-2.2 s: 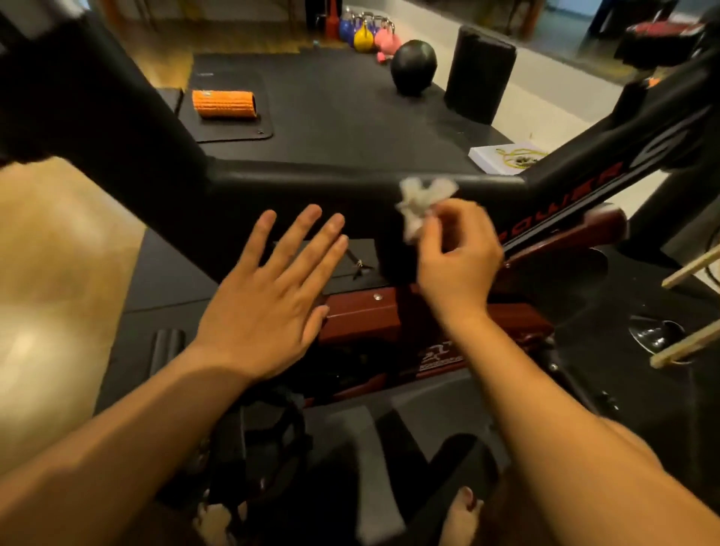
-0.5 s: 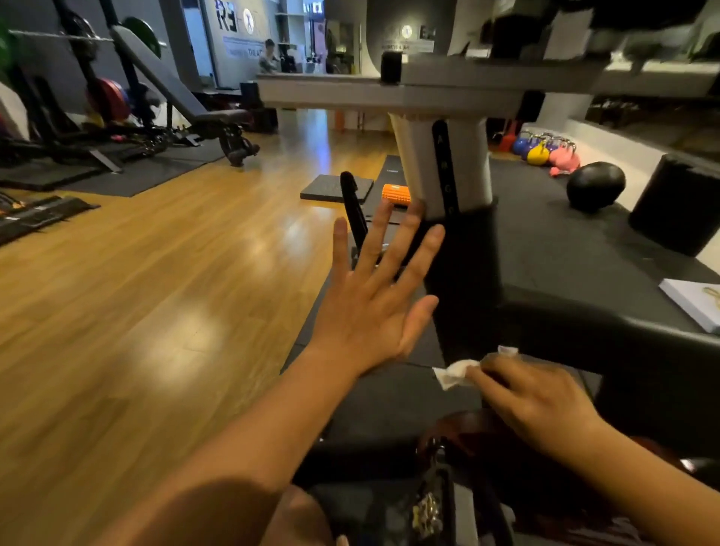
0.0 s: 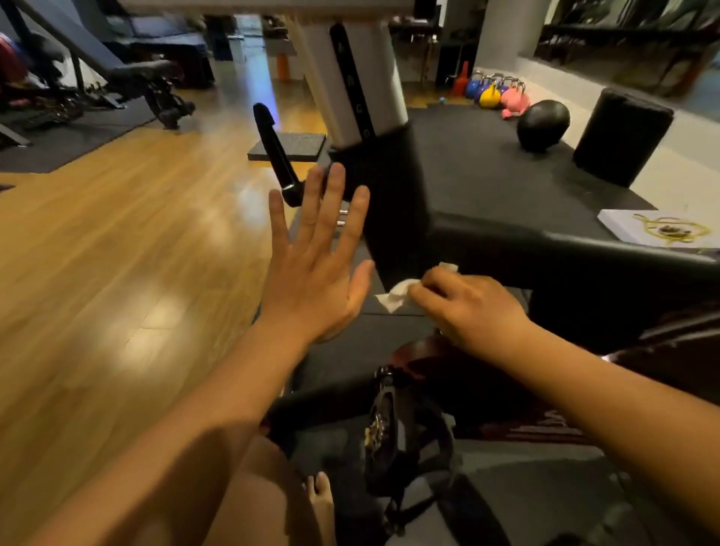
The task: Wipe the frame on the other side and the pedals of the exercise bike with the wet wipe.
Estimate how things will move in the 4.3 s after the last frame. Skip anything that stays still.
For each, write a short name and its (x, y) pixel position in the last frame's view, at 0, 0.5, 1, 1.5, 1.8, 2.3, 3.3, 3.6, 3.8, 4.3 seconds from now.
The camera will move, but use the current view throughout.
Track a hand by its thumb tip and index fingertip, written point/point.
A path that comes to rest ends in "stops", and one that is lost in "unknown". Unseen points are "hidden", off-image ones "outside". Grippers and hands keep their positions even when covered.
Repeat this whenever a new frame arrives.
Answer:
white wet wipe: (402, 294) (531, 199) (605, 247) (676, 295) (698, 316) outside outside outside (689, 346) (690, 365)
left hand: (370, 260)/(358, 184) (462, 295)/(455, 224) (518, 341)/(545, 277) (544, 394)/(551, 330) (534, 400)/(546, 334) (617, 421)/(672, 384) (622, 418)/(655, 387) (624, 420)/(664, 388) (602, 421)/(647, 391) (627, 431)/(679, 403)
right hand: (439, 310)/(423, 290) (554, 216)/(555, 209) (646, 260)/(642, 251) (696, 309)/(692, 306) outside/(717, 321) outside outside outside (694, 363)/(686, 358) (683, 360)/(690, 369)

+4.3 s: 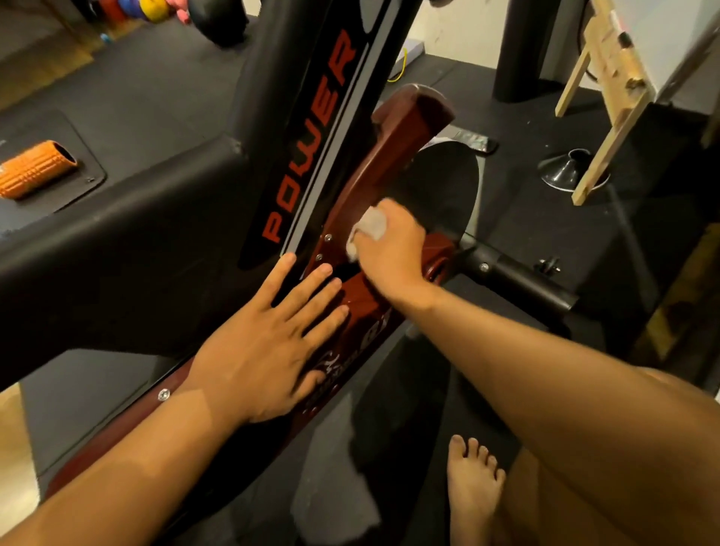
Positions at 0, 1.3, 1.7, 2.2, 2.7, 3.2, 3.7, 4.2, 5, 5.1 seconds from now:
white wet wipe: (367, 230) (348, 261) (393, 199) (450, 161) (451, 171) (446, 222) (453, 198) (445, 230) (475, 151) (475, 154)
left hand: (339, 367)/(360, 296) (332, 380)/(360, 313) (359, 358)/(386, 301) (419, 311)/(432, 259) (423, 312)/(437, 263) (411, 305)/(446, 264) (409, 304)/(445, 266) (411, 305)/(448, 265) (446, 273)/(472, 243) (445, 273)/(472, 244)
right hand: (362, 228)/(368, 235) (361, 260)/(356, 264) (401, 207)/(399, 203) (452, 177)/(452, 172) (447, 196)/(446, 183) (447, 222)/(444, 219) (453, 202)/(451, 191) (441, 238)/(439, 232) (477, 155)/(477, 153) (472, 159)/(468, 160)

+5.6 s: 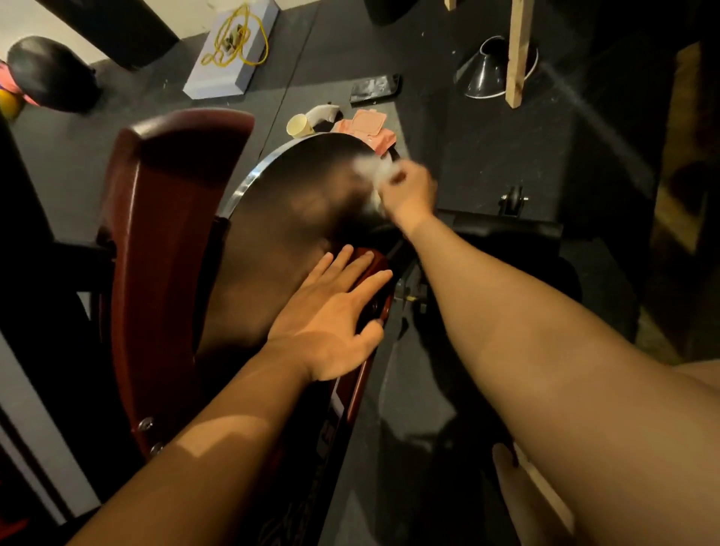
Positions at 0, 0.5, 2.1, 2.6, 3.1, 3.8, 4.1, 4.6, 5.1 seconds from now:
white wet wipe: (378, 176) (401, 255) (405, 254) (414, 265) (415, 263) hidden hidden hidden (409, 274)
left hand: (380, 316)/(395, 258) (385, 311)/(396, 256) (381, 309)/(399, 260) (382, 307)/(400, 261) (383, 310)/(399, 263) (381, 312)/(399, 265) (384, 309)/(400, 263) (384, 314)/(405, 265) (383, 315)/(409, 264)
right hand: (384, 174)/(381, 183) (393, 250)/(392, 258) (412, 261)/(408, 252) (402, 284)/(403, 280) (406, 279)/(396, 279) (348, 374)/(341, 373) (384, 339)/(380, 330) (353, 399)/(350, 404) (401, 280)/(397, 272)

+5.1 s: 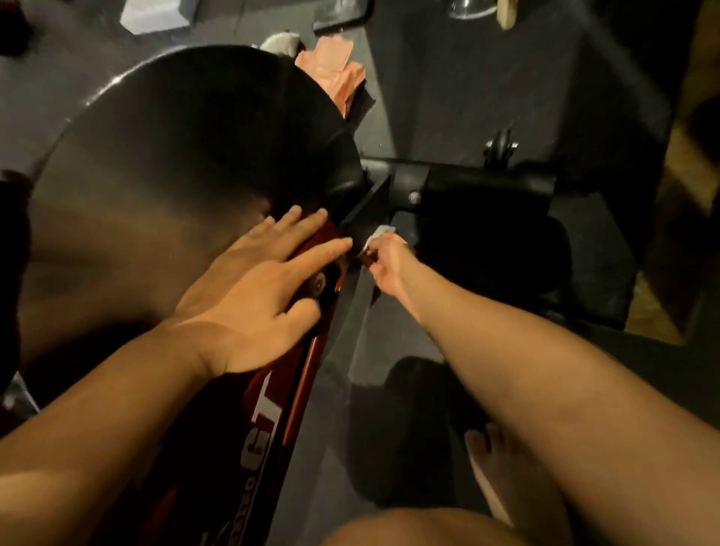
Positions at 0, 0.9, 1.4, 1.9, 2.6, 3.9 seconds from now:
white wet wipe: (378, 238) (430, 174) (428, 194) (422, 191) (523, 165) (416, 203)
left hand: (315, 300)/(357, 229) (318, 286)/(360, 214) (308, 279)/(358, 204) (313, 284)/(362, 211) (316, 281)/(357, 208) (322, 270)/(356, 206)
right hand: (369, 246)/(364, 236) (433, 180)/(443, 172) (430, 200)/(428, 152) (434, 194)/(437, 167) (523, 175)/(533, 171) (414, 194)/(401, 193)

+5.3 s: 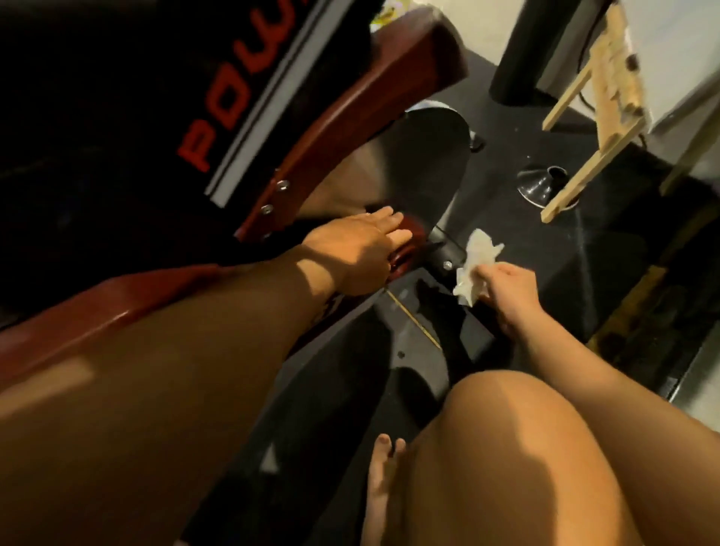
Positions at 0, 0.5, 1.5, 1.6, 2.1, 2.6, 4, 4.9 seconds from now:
white wet wipe: (476, 266) (344, 288) outside outside outside outside hidden outside
left hand: (387, 257)/(412, 224) (268, 386)/(294, 315) outside outside outside outside outside outside
right hand: (476, 269)/(477, 271) (337, 284)/(337, 276) outside outside outside outside unknown

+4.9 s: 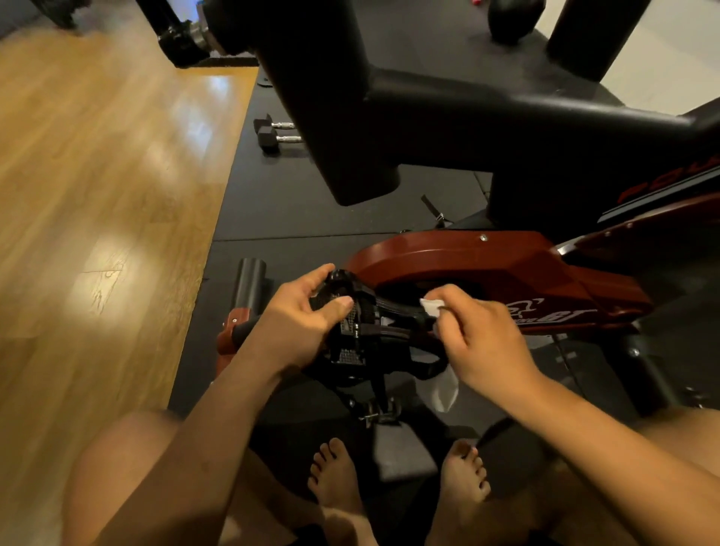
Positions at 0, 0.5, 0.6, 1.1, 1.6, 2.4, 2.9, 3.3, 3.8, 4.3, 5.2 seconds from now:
white wet wipe: (433, 308) (390, 280) (401, 287) (328, 270) (328, 272) (478, 324) (502, 369) (483, 376) (473, 375) (466, 364) (480, 321)
black bike pedal with toe strap: (362, 335) (355, 338) (361, 338) (344, 339) (338, 349) (335, 338) stops
left hand: (343, 301)/(334, 264) (348, 304)/(338, 265) (342, 291)/(336, 252) (343, 296)/(364, 278) (338, 299)/(358, 281) (443, 327)/(455, 279) (475, 354)/(467, 348) (453, 394)/(461, 345) (441, 356)/(438, 339) (445, 371)/(444, 319) (452, 337)/(457, 329)
right hand: (443, 302)/(423, 299) (394, 276)/(376, 269) (408, 279)/(389, 265) (334, 265)/(314, 244) (338, 271)/(320, 245) (494, 298)/(483, 308) (568, 334)/(493, 342) (543, 348)/(501, 342) (499, 352)/(490, 354) (507, 351)/(510, 328) (463, 329)/(452, 318)

